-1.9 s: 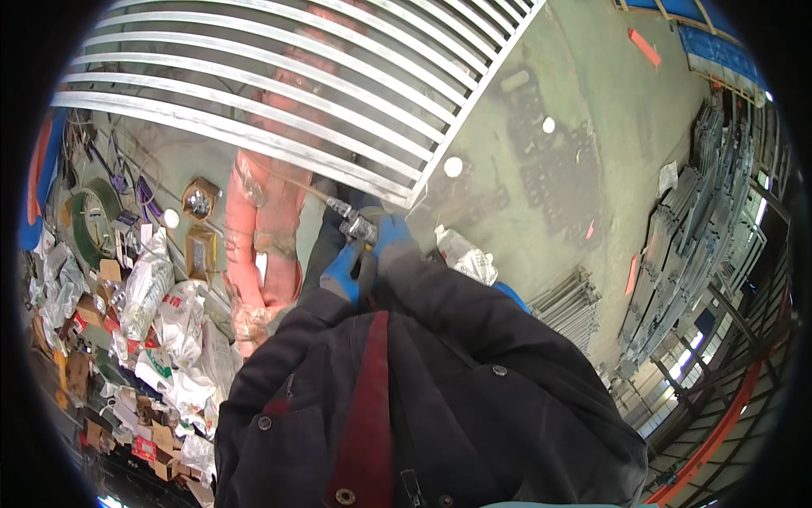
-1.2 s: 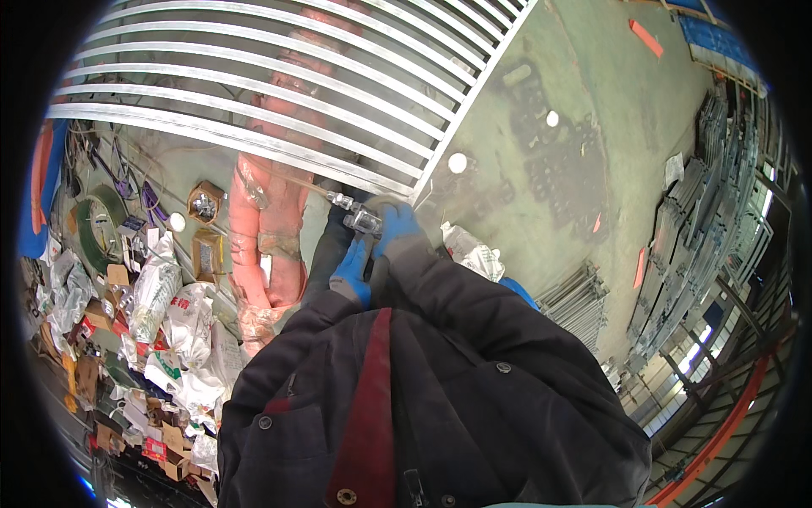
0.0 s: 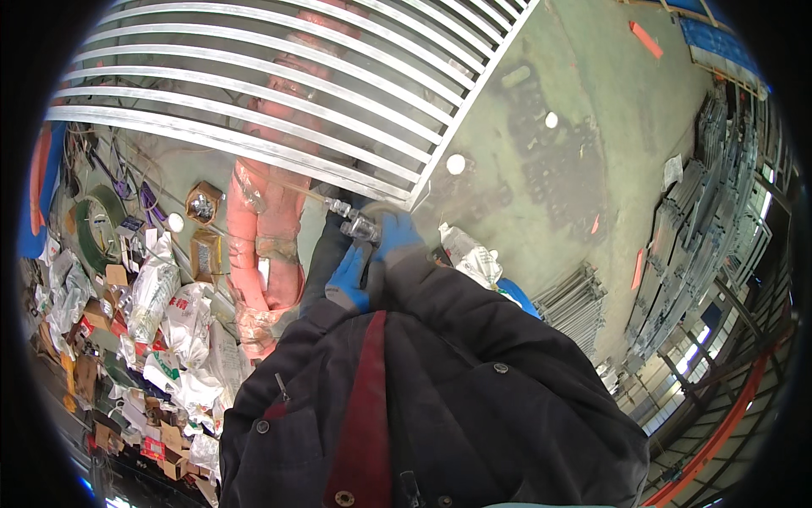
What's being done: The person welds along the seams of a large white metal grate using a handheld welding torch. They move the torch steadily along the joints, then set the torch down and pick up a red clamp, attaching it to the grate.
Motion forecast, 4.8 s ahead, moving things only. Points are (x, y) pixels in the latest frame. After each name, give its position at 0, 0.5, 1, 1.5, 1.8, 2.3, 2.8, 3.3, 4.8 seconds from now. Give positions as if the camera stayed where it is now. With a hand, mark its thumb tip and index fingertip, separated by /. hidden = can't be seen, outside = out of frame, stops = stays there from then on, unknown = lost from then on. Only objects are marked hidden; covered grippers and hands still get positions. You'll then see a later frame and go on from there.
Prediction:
pneumatic disc sander: (368, 227) (366, 213) (362, 213) (359, 217) (355, 218) (360, 220) (369, 213) (369, 211) (329, 201)
thin air hose: (297, 188) (297, 177) (293, 175) (290, 177) (289, 181) (293, 178) (298, 174) (298, 173) (258, 169)
left hand: (377, 269)/(367, 241) (383, 259)/(366, 232) (382, 257)/(363, 230) (378, 258)/(360, 231) (371, 258)/(357, 232) (367, 267)/(353, 235) (387, 263)/(368, 228) (389, 260)/(368, 226) (351, 247)/(334, 220)
right hand: (375, 241)/(380, 213) (373, 229)/(378, 204) (367, 231)/(373, 204) (365, 231)/(372, 204) (360, 233)/(366, 205) (364, 243)/(375, 212) (370, 231)/(384, 204) (370, 229)/(382, 202) (336, 220)/(344, 191)

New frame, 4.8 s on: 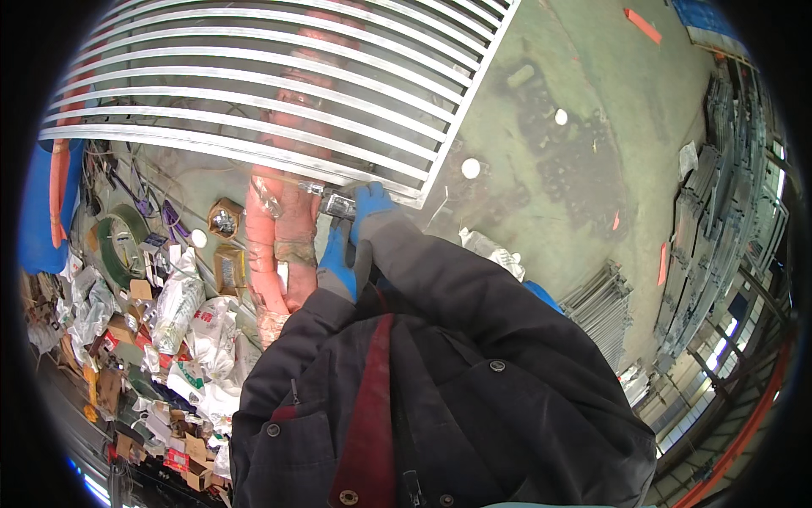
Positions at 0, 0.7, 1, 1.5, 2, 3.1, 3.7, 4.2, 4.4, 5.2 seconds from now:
pneumatic disc sander: (343, 203) (371, 210) (382, 212) (379, 212) (395, 215) (384, 210) (381, 170) (303, 163) (273, 158) (332, 174)
thin air hose: (273, 177) (301, 176) (312, 180) (311, 180) (326, 180) (315, 179) (301, 164) (244, 171) (248, 174) (266, 184)
left hand: (365, 246)/(348, 221) (390, 255)/(373, 229) (397, 258)/(382, 230) (396, 258)/(382, 229) (409, 262)/(392, 232) (402, 251)/(387, 226) (369, 252)/(354, 234) (362, 264)/(351, 252) (350, 262)/(348, 249) (305, 254)/(294, 240)
right hand: (351, 222)/(357, 194) (378, 229)/(385, 202) (387, 230)/(392, 202) (386, 229)/(393, 201) (395, 231)/(407, 204) (390, 225)/(398, 196) (383, 187)/(391, 154) (313, 174)/(313, 147) (282, 169)/(276, 148) (331, 198)/(338, 169)

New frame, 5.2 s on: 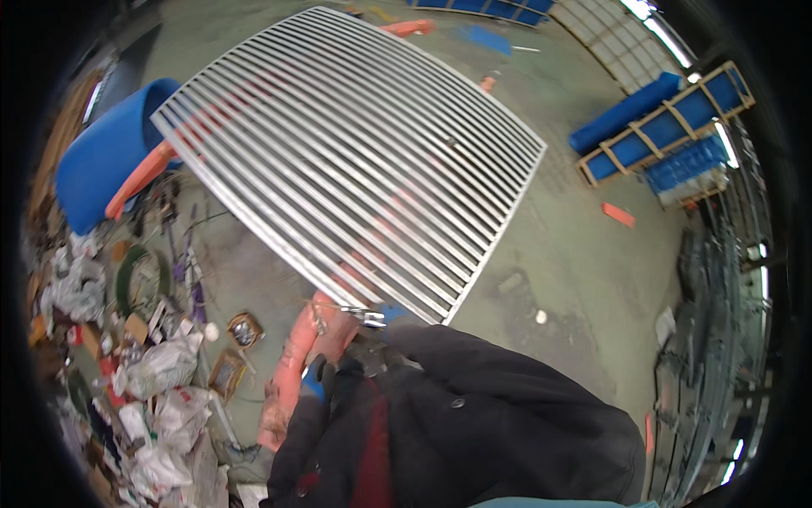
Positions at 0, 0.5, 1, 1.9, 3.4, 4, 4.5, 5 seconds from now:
pneumatic disc sander: (372, 317) (410, 333) (412, 316) (295, 469) (310, 475) (265, 443) (204, 424) (293, 339)
thin air hose: (325, 306) (351, 316) (348, 295) (243, 417) (244, 441) (325, 460) (278, 473) (259, 428)
left hand: (332, 367)/(325, 357) (379, 382)/(367, 370) (373, 409)/(358, 399) (313, 486)/(317, 473) (320, 465)/(307, 455) (281, 470)/(288, 448) (305, 460)/(274, 448) (237, 447)/(225, 437)
right hand: (367, 332)/(375, 317) (410, 345)/(420, 324) (412, 330)/(418, 311) (301, 483)/(295, 475) (323, 454)/(318, 448) (306, 447)/(308, 439) (225, 455)/(238, 463) (271, 360)/(271, 372)

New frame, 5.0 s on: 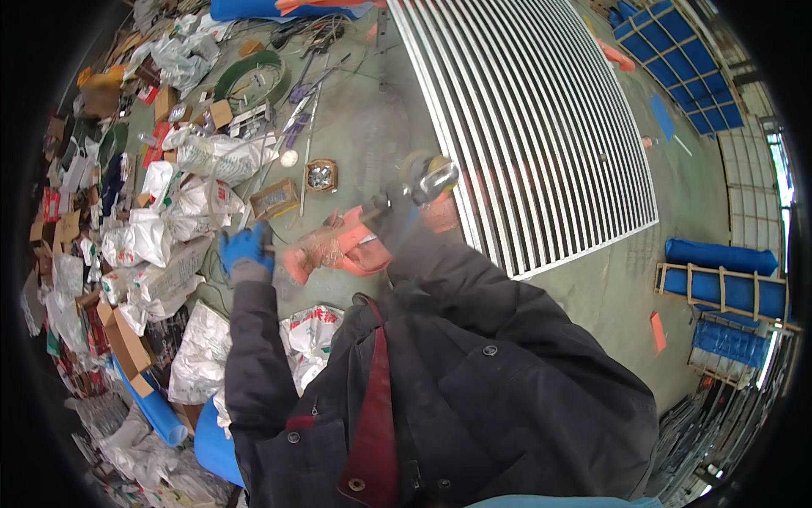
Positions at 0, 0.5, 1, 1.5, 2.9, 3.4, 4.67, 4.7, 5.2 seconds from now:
pneumatic disc sander: (425, 180) (402, 223) (409, 223) (410, 219) (404, 209) (402, 207) (295, 213) (288, 228) (257, 297)
thin air hose: (311, 237) (329, 265) (338, 261) (326, 262) (319, 254) (314, 253) (354, 152) (348, 152) (319, 135)
left hand: (262, 245)/(260, 228) (295, 280)/(291, 274) (303, 280)/(292, 265) (313, 333)/(318, 334) (421, 395)/(427, 395) (422, 389)/(429, 389) (270, 290)/(286, 274) (272, 286)/(291, 272) (230, 315)/(273, 291)
right hand: (388, 183)/(378, 193) (360, 228)/(356, 238) (390, 253)/(390, 263) (391, 252)/(389, 255) (381, 263)/(379, 257) (352, 256)/(351, 251) (340, 260)/(335, 247) (336, 271)/(329, 257) (306, 317)/(301, 302)

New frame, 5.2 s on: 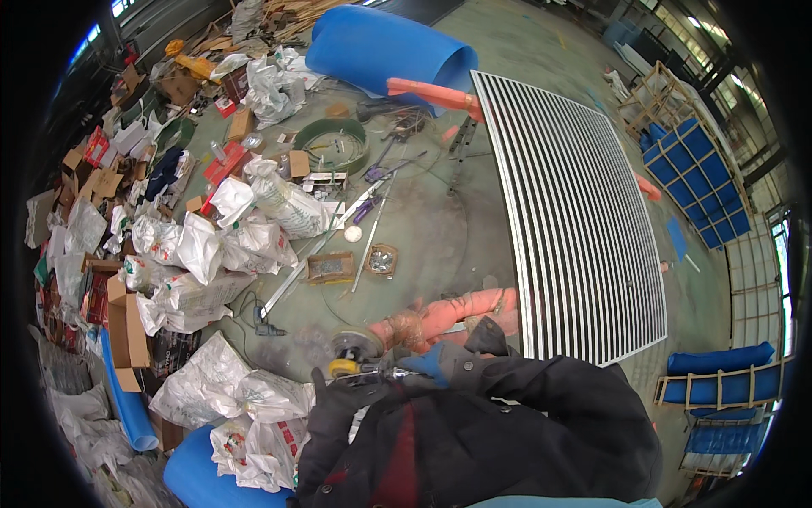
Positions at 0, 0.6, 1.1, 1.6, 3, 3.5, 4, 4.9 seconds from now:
pneumatic disc sander: (354, 357) (347, 335) (330, 311) (273, 308) (258, 310) (210, 256) (257, 274) hidden
thin air hose: (464, 235) (470, 232) (428, 219) (391, 197) (378, 206) (336, 280) (365, 323) (378, 306)
left hand: (312, 366)/(363, 355) (334, 333)/(342, 321) (341, 337)/(360, 319) (279, 280)/(298, 286) unknown
right hand: (413, 386)/(405, 372) (398, 354)/(388, 351) (365, 330)/(362, 322) (318, 316)/(315, 309) (295, 319)/(304, 332) (369, 277)/(371, 279) (471, 307)/(462, 311) (468, 342)/(465, 345)

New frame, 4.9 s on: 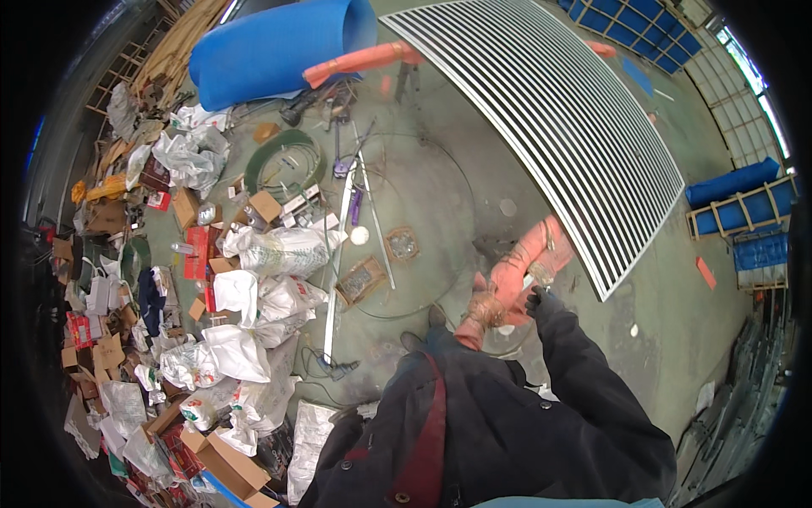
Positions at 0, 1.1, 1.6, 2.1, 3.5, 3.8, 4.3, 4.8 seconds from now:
pneumatic disc sander: hidden (310, 343) (319, 344) (329, 333) (319, 351) (314, 340) (293, 314) (281, 259)
thin air hose: (438, 298) (437, 282) (446, 211) (450, 210) (442, 242) (449, 281) (455, 268) (476, 242)
left hand: (363, 381)/(364, 376) (328, 356)/(331, 348) (335, 345)/(336, 342) (346, 341)/(339, 327) (331, 352)/(331, 353) (332, 332)/(332, 334) (309, 316)/(307, 318) (315, 254)/(310, 255)
right hand: (536, 286)/(534, 290) (490, 284)/(490, 292) (513, 248)/(512, 256) (499, 268)/(497, 271) (548, 238)/(544, 245) (535, 242)/(542, 244) (505, 268)/(519, 257) (496, 271)/(509, 260)

